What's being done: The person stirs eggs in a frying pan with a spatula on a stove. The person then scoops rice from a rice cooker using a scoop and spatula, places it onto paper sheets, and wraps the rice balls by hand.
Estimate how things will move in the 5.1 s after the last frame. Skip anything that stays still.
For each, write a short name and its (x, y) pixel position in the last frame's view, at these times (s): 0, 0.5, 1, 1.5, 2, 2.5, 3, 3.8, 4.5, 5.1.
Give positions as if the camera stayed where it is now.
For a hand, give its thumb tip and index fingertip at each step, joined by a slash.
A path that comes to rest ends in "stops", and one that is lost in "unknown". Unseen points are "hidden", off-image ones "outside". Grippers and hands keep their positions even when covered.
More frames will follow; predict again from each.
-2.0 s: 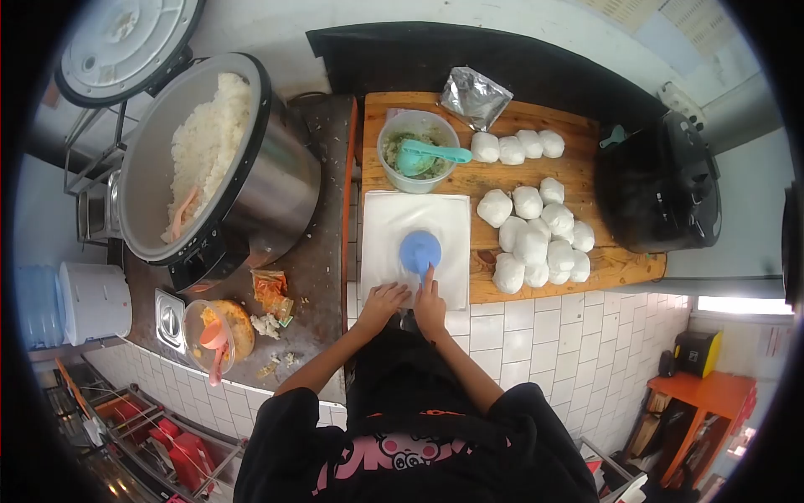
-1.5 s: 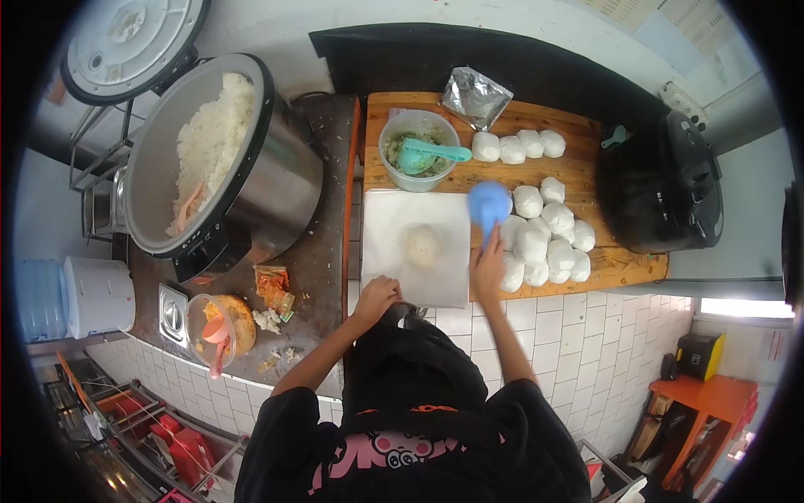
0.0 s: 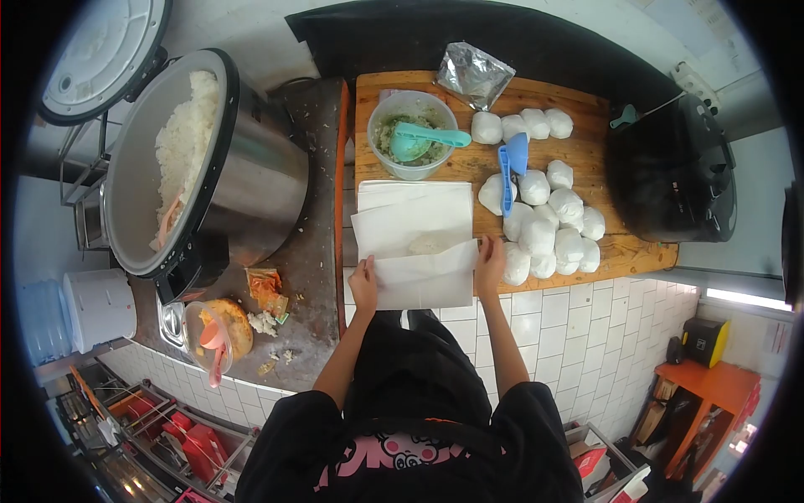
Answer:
white paper rice wrapper: (420, 245) (417, 241) (425, 250) (423, 251) (424, 251) (429, 253) (426, 247) (445, 244) (483, 268) (609, 252)
left hand: (371, 260)/(371, 268) (407, 207)/(406, 196) (423, 276)/(430, 266) (415, 282)/(414, 270) (405, 267)/(400, 253) (403, 275)/(405, 256) (405, 253)/(400, 243) (443, 244)/(435, 239) (474, 254)/(481, 266) (487, 289)/(488, 274)
right hand: (480, 241)/(482, 241) (426, 295)/(422, 268) (424, 292)/(425, 274) (450, 249)/(450, 247) (451, 249)/(442, 238) (461, 260)/(449, 245) (438, 230)/(428, 212) (455, 217)/(452, 206) (494, 269)/(492, 265) (615, 241)/(616, 248)

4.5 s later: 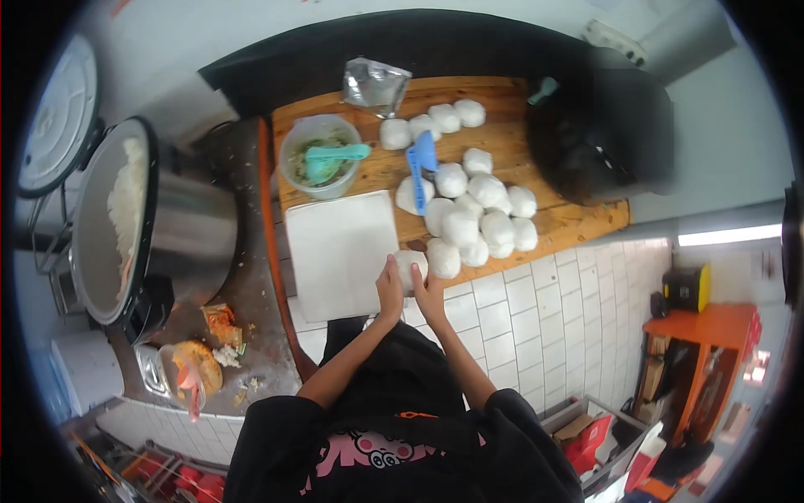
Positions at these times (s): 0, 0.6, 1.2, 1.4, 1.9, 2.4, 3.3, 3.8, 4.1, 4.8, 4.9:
blue plastic scoop: (421, 161) (421, 161) (423, 154) (445, 132) (117, 80) (127, 186) (127, 255) (113, 219) (102, 208) (117, 176) (119, 185)
pink rice paddle: (128, 274) (128, 274) (128, 274) (128, 274) (136, 283) (74, 278) (127, 319) (88, 311) (79, 229) (93, 222) (75, 213)
white paper rice wrapper: (408, 268) (547, 227) stops
left hand: (392, 257)/(405, 266) (410, 287)/(411, 272) (229, 315)/(241, 314) (109, 328)/(119, 330) (126, 274)/(126, 257) (77, 316)/(72, 317) (128, 326)/(113, 323) (92, 345)/(92, 343) (76, 279)/(75, 288) (86, 256)/(86, 265) (67, 259)/(69, 263)
right hand: (415, 266)/(417, 263) (552, 214)/(556, 221) (406, 182)/(419, 169) (429, 163)/(442, 154) (94, 140)/(101, 129) (119, 181)/(114, 176) (104, 262)/(108, 256) (91, 251)/(103, 248) (77, 236)/(82, 237) (96, 203)/(101, 204) (97, 207)/(102, 209)

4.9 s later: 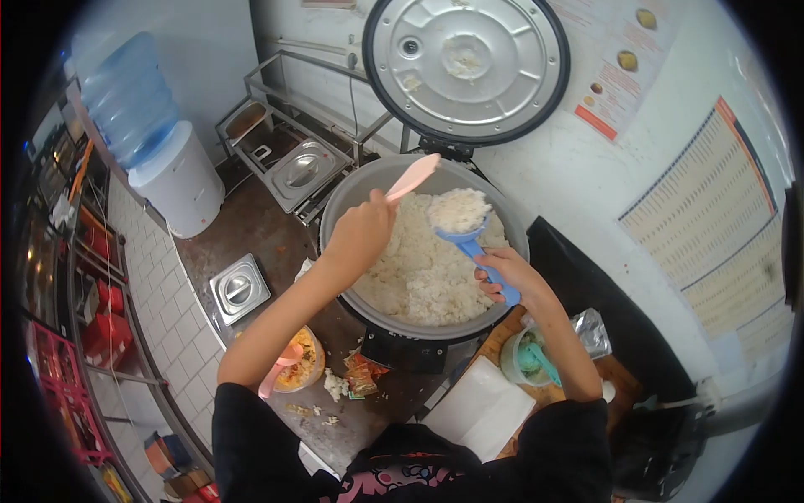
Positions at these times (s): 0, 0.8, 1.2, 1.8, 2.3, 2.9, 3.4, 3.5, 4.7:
blue plastic scoop: (467, 238) (494, 413) (511, 413) (554, 396) stops
pink rice paddle: (410, 181) (370, 259) stops
left hand: (386, 211)/(377, 211) (496, 407)/(494, 407) (438, 442)/(451, 437) (451, 430)/(458, 424) (453, 418)/(452, 420) (459, 400)/(454, 402) (499, 402)/(503, 395) (486, 423)/(491, 418) (463, 435)/(472, 423)
right hand: (479, 257)/(478, 262) (502, 440)/(521, 427) (512, 443)/(532, 431) (479, 457)/(481, 450) (506, 449)/(504, 446) (476, 455)/(486, 445) (455, 452)/(473, 436) (455, 451)/(474, 435) (495, 425)/(497, 424)

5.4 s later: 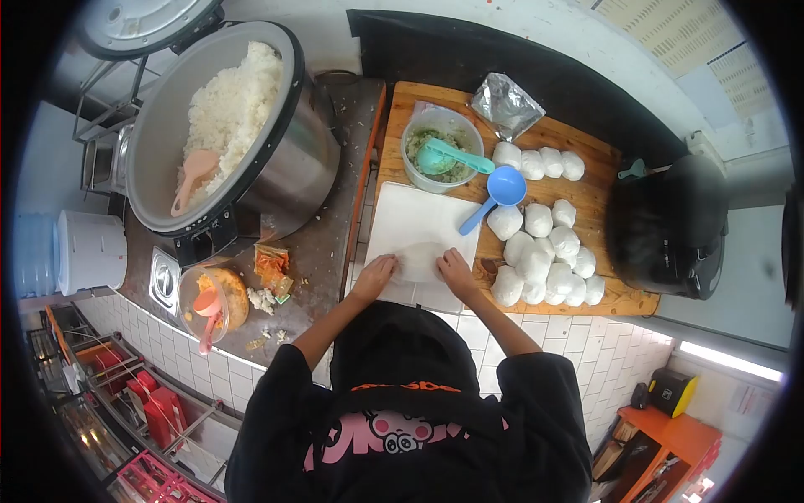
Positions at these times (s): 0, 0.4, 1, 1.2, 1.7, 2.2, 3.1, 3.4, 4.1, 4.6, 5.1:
blue plastic scoop: (501, 192) (501, 192) (501, 192) (501, 192) (501, 192) (501, 192) (502, 190) (499, 188) outside (271, 61) (272, 91)
pink rice paddle: (196, 175) (196, 175) (196, 175) (196, 175) (196, 175) (196, 175) (196, 175) (191, 168) (191, 141) (180, 268) (201, 238)
white paper rice wrapper: (418, 263) (420, 261) (436, 262) (442, 262) (440, 250) (496, 281) hidden hidden hidden hidden hidden
left hand: (395, 276)/(396, 267) (392, 269)/(397, 259) (423, 264)/(422, 252) (436, 266)/(427, 249) (438, 243)/(423, 239) (490, 269)/(486, 269) (314, 280)/(329, 282) (150, 168)/(157, 179) (147, 177)/(135, 175) (178, 258)/(153, 254) (189, 244)/(163, 239)
right hand: (442, 270)/(441, 263) (445, 274)/(441, 255) (444, 245)/(443, 228) (446, 239)/(444, 229) (447, 249)/(452, 244) (496, 280)/(501, 281) (480, 220)/(489, 234) (476, 216)/(479, 223) outside (253, 38)/(241, 35) (240, 77)/(249, 70)

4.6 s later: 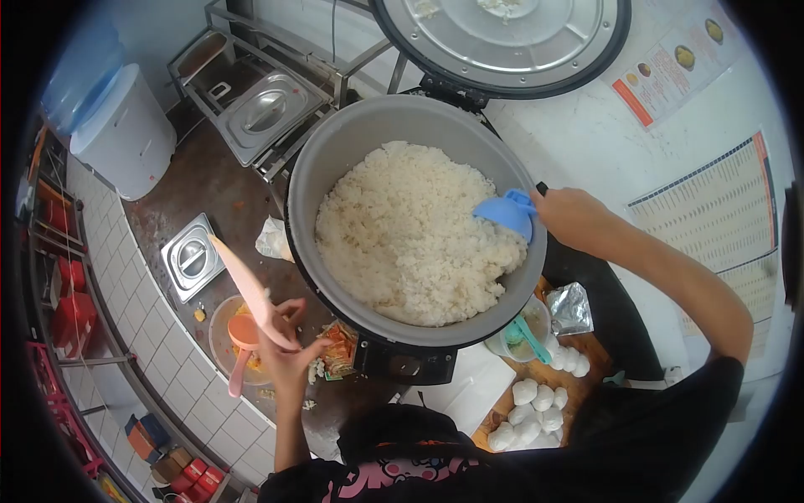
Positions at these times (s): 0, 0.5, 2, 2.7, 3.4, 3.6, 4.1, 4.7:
blue plastic scoop: (509, 213) (499, 246) (468, 187) (373, 248) (396, 215) (414, 174) (427, 198) (411, 223)
pink rice paddle: (251, 292) (292, 278) (276, 282) (271, 267) (246, 265) (262, 287) stops
left hand: (332, 341)/(282, 302) (342, 326)/(305, 295) (327, 322)/(280, 283) (324, 314)/(279, 275) (287, 296)/(271, 274) (297, 311)/(282, 289) stops
right hand: (548, 216)/(537, 195) (535, 256)/(528, 241) (495, 193)/(492, 172) (421, 256)/(413, 236) (445, 228)/(427, 199) (467, 178)/(456, 155) (468, 191)/(457, 178) (448, 206)/(428, 194)

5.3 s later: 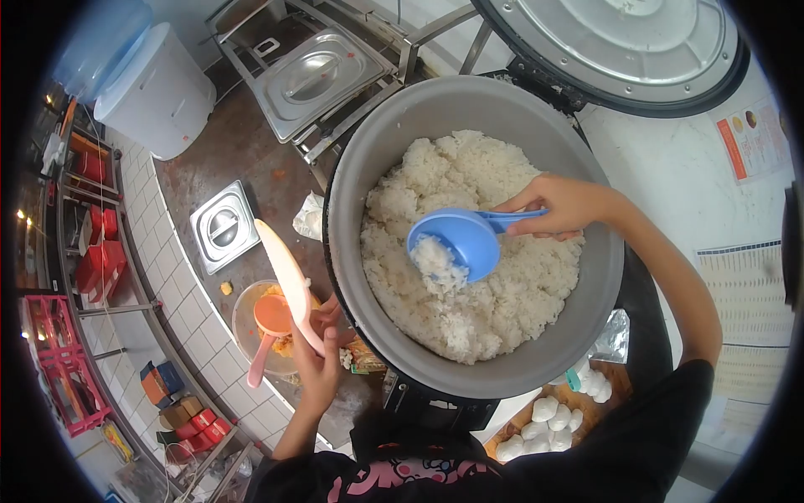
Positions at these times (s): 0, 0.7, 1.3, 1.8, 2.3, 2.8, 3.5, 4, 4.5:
blue plastic scoop: (461, 239) (481, 226) (484, 166) (437, 252) (447, 277) (567, 262) (567, 257) (576, 271) (584, 275)
pink rice paddle: (288, 277) (290, 275) (305, 279) (325, 282) (305, 268) (551, 214) (580, 143) (528, 194) (505, 181)
left hand: (326, 326)/(317, 305) (328, 325)/(318, 301) (338, 332)/(323, 305) (349, 332)/(334, 314) (325, 330)/(313, 300) (468, 278)/(449, 262) (523, 190)/(481, 181) (488, 215)/(460, 208) (457, 192)/(452, 179)
right hand: (516, 235)/(495, 220) (535, 238)/(519, 207) (528, 185)/(525, 157) (476, 277)/(474, 264) (485, 311)/(479, 302) (584, 299)/(564, 303) (574, 289)/(562, 294) (582, 304)/(574, 309) (588, 310)/(579, 317)

